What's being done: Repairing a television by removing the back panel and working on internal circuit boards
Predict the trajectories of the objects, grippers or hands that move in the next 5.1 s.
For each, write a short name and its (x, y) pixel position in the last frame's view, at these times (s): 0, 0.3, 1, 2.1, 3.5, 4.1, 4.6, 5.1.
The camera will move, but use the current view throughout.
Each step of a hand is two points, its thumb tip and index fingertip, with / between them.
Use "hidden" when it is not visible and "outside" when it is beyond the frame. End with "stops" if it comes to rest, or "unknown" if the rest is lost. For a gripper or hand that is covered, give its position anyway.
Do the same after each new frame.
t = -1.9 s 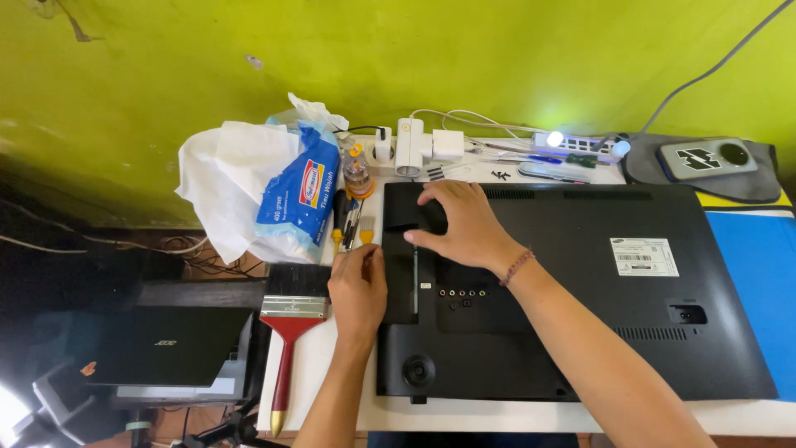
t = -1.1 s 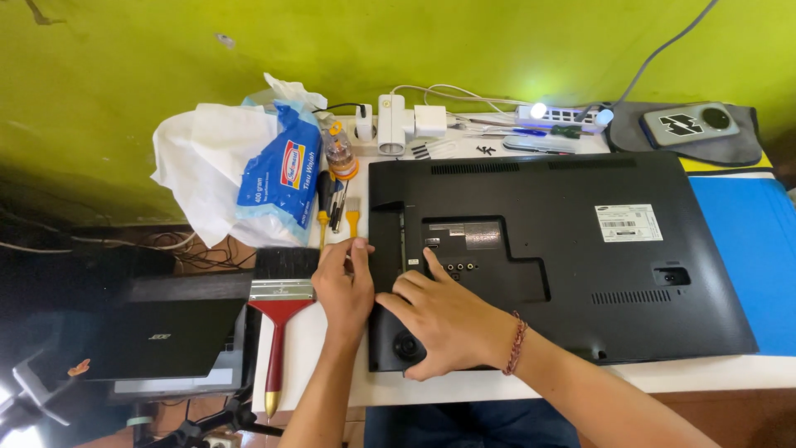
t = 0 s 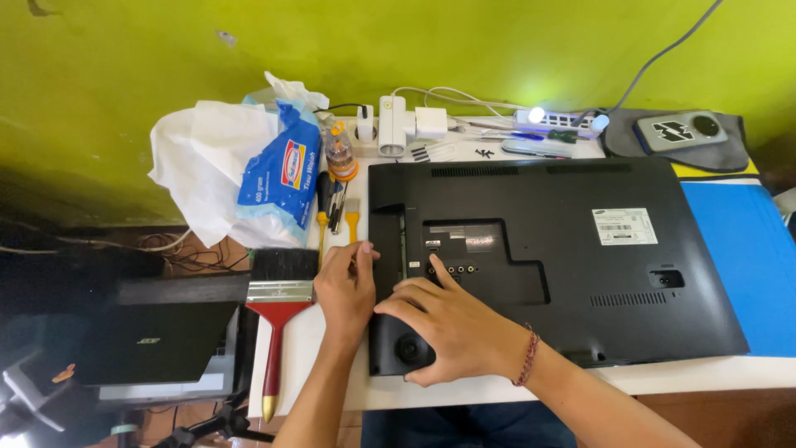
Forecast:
black plastic TV back panel: (542, 263) (547, 263) (551, 262) (565, 266) (570, 267) (551, 264) (543, 270) (528, 269)
left hand: (363, 246)/(372, 249) (405, 316)/(399, 295) (520, 369)/(526, 329) (541, 370)/(547, 302) (549, 369)/(546, 325) (545, 368)/(552, 314) (613, 363)/(642, 322) (613, 373)/(639, 319)
right hand: (411, 379)/(380, 310) (493, 327)/(492, 259) (595, 359)/(629, 328) (616, 361)/(620, 349) (619, 362)/(615, 354) (785, 334)/(772, 313) (789, 306)/(753, 294) (755, 349)/(758, 297)

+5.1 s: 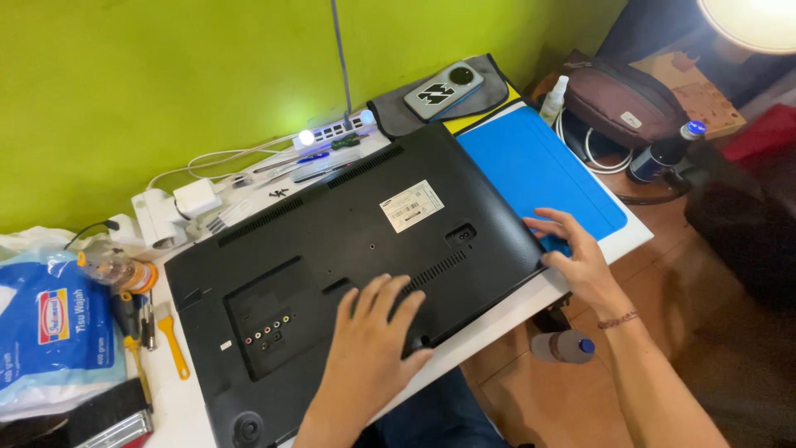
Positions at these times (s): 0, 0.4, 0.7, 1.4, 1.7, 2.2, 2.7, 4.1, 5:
black plastic TV back panel: (348, 284) (350, 285) (350, 282) (360, 275) (355, 273) (358, 275) (355, 272) (300, 240) (255, 263)
left hand: (429, 352)/(420, 297) (403, 351)/(410, 327) (395, 341)/(404, 343) (360, 349)/(359, 326) (192, 363)/(184, 356) (187, 361)/(198, 373) (173, 354)/(186, 360) (69, 393)/(58, 382) outside
right hand: (548, 261)/(535, 214) (546, 265)/(528, 211) (554, 254)/(536, 205) (521, 220)/(520, 205) (509, 195)/(506, 216) (479, 182)/(484, 214) (480, 165)/(490, 198) (525, 150)/(509, 157) (530, 134)/(492, 104)

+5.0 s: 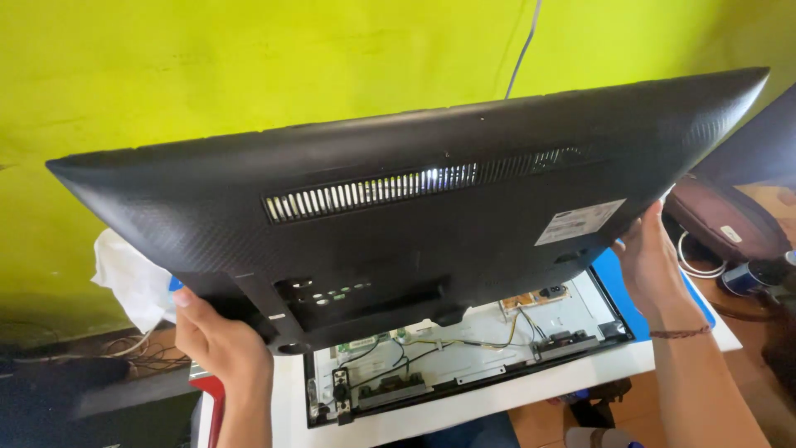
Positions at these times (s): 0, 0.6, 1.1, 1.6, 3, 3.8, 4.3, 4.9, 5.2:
black plastic TV back panel: (429, 236) (435, 210) (443, 214) (506, 246) (500, 98) (508, 117) stops
left hand: (178, 298)/(216, 271) (188, 260)/(230, 255) (207, 269)/(249, 272) (308, 269)/(327, 294) (325, 118)/(332, 132) (363, 134)/(360, 149) stops
right hand: (659, 201)/(620, 177) (659, 177)/(649, 161) (664, 183)/(640, 197) (713, 229)/(686, 241) (673, 105)/(678, 90) (650, 122)/(661, 112) (645, 115)/(654, 108) (648, 122)/(654, 112) (648, 115)/(650, 103)

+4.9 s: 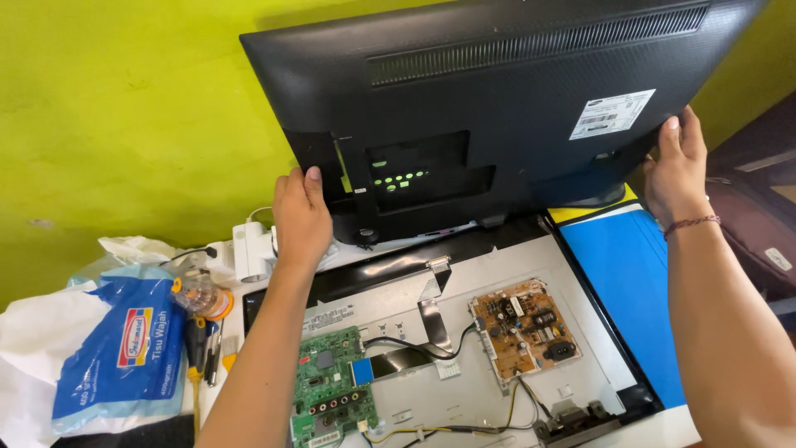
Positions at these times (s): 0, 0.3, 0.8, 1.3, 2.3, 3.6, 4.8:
left hand: (311, 170)/(313, 189) (311, 169)/(311, 186) (314, 172)/(311, 188) (319, 179)/(315, 187) (322, 174)/(317, 181) (324, 172)/(304, 165) (263, 446)/(254, 439)
right hand: (676, 120)/(681, 104) (676, 112)/(677, 94) (664, 110)/(668, 91) (628, 131)/(671, 108) (596, 149)/(662, 121) (608, 157)/(676, 116) (606, 324)/(604, 303)

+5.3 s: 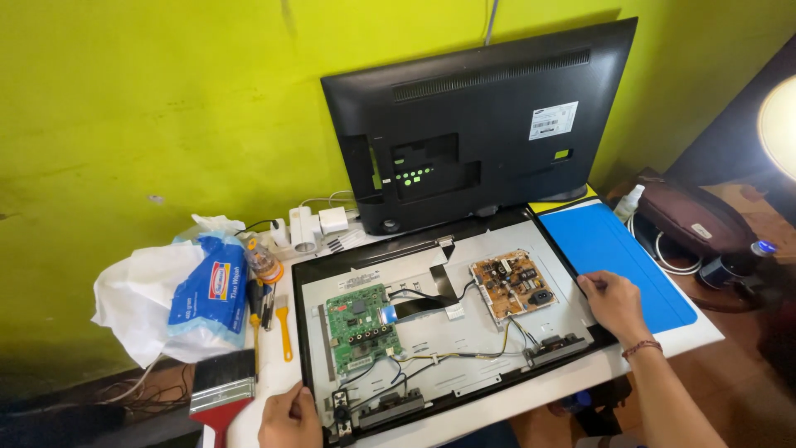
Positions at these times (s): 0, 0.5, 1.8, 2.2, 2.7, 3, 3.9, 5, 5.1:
black cable with white connector: (430, 297) (430, 297) (430, 297) (430, 297) (430, 297) (430, 297) (417, 293) stops
left hand: (304, 391)/(301, 384) (303, 387)/(301, 382) (299, 382)/(306, 399) (298, 383)/(306, 399) (297, 381)/(302, 372) (287, 355)/(290, 343) (364, 309)/(364, 297) (387, 306)/(387, 296) (386, 306)/(387, 296)
right hand: (582, 278)/(582, 281) (584, 277)/(581, 283) (587, 279)/(585, 287) (588, 276)/(585, 284) (589, 269)/(583, 271) (508, 259)/(505, 254) (391, 304)/(388, 293) stops

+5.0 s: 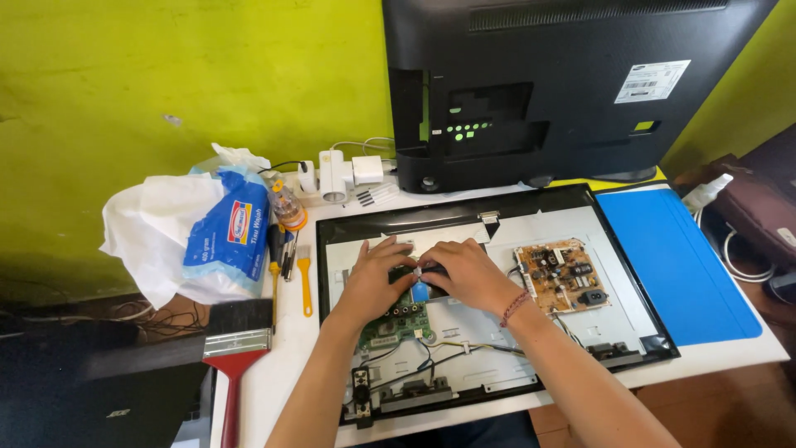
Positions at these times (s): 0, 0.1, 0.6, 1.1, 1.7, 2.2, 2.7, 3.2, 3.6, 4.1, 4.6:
left hand: (416, 280)/(418, 268) (415, 279)/(418, 269) (415, 280)/(416, 269) (413, 279)/(415, 269) (414, 280)/(417, 270) (414, 279)/(416, 268) (413, 276)/(415, 262) (371, 259)/(375, 254) (381, 269)/(386, 263) stops
right hand: (425, 278)/(424, 267) (423, 278)/(423, 266) (422, 278)/(422, 266) (443, 250)/(436, 251) (452, 308)/(452, 264) (454, 304)/(455, 266) (457, 303)/(460, 273) (425, 277)/(423, 261) (421, 280)/(422, 267) (424, 276)/(424, 271) (427, 271)/(427, 270)

